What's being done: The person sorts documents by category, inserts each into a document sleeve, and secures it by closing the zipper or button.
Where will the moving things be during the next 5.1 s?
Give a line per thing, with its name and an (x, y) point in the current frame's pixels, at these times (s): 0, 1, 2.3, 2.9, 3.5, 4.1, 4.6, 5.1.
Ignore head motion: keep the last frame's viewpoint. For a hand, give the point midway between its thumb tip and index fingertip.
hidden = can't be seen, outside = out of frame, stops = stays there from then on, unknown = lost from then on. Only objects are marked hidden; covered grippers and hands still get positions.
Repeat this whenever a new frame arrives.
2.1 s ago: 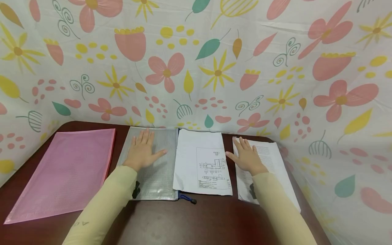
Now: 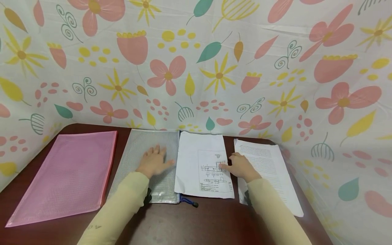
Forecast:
white document with a diagram: (203, 165) (205, 164) (212, 161) (207, 159) (203, 158) (201, 157) (199, 157) (196, 160)
left hand: (175, 154) (180, 161) (179, 167) (179, 167) (179, 167) (181, 166) (182, 166) (183, 164)
right hand: (231, 162) (233, 163) (240, 162) (234, 161) (230, 160) (225, 161) stops

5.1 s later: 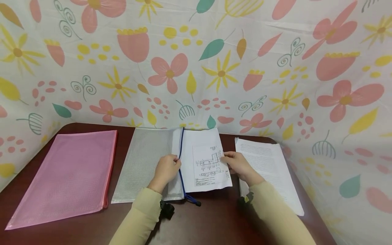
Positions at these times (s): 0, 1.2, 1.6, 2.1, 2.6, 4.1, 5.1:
clear mesh sleeve with blue zipper: (153, 164) (154, 163) (155, 163) (156, 163) (157, 163) (162, 163) (165, 163)
white document with a diagram: (199, 159) (195, 155) (192, 156) (190, 156) (186, 158) (181, 160) (172, 162)
left hand: (185, 163) (186, 163) (187, 162) (188, 161) (189, 161) (193, 162) (195, 161)
right hand: (227, 157) (223, 152) (220, 153) (220, 154) (215, 156) (211, 151) (202, 153)

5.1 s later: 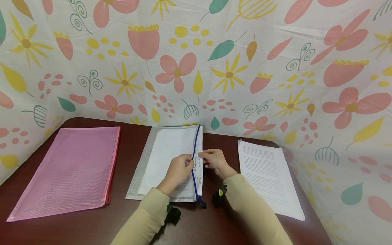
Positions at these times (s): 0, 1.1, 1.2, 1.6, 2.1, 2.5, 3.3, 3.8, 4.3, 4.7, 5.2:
white document with a diagram: (175, 161) (172, 162) (172, 162) (169, 161) stops
left hand: (199, 161) (201, 161) (201, 161) (198, 159) (198, 159) (201, 178) (201, 183) unknown
right hand: (206, 154) (202, 154) (202, 155) (208, 153) (200, 181) (206, 200) (211, 198) (207, 193) (207, 187) (207, 182) (207, 178)

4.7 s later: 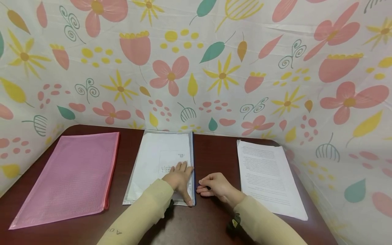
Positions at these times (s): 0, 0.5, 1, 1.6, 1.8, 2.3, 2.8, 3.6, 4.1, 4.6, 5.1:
clear mesh sleeve with blue zipper: (164, 167) (164, 166) (164, 167) (164, 166) (164, 167) (173, 168) (175, 168) stops
white document with a diagram: (165, 166) (165, 166) (165, 166) (165, 166) (165, 166) hidden hidden (176, 167) stops
right hand: (205, 184) (205, 179) (204, 173) (204, 167) (205, 166) (213, 162) (216, 157) (216, 149) (216, 145) (216, 140) (217, 135)

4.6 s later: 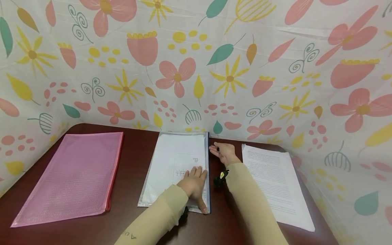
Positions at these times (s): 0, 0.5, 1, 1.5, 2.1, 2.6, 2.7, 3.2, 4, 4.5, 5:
clear mesh sleeve with blue zipper: (179, 170) (179, 170) (178, 170) (179, 170) (178, 170) (179, 170) (179, 170) (185, 171) (194, 173) (201, 174) (203, 174)
white document with a diagram: (179, 169) (179, 169) (179, 169) (179, 169) (179, 169) (179, 169) (179, 169) (185, 171) (195, 172) (201, 174) (204, 173)
right hand: (221, 143) (222, 138) (222, 133) (221, 130) (220, 135) (219, 145) (221, 146) (249, 153) (282, 171) (279, 172) (279, 173)

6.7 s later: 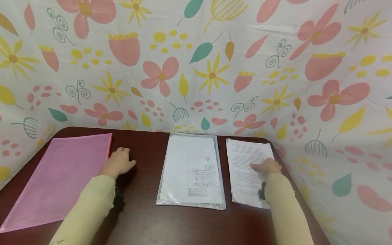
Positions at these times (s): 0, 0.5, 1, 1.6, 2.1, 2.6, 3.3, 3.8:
pink mesh sleeve with red zipper: (64, 178) (68, 176) (71, 174) (98, 167) (110, 165) (122, 165) (138, 165) (141, 165)
right hand: (265, 166) (265, 166) (268, 166) (274, 171) (281, 160) (277, 163) (280, 175) unknown

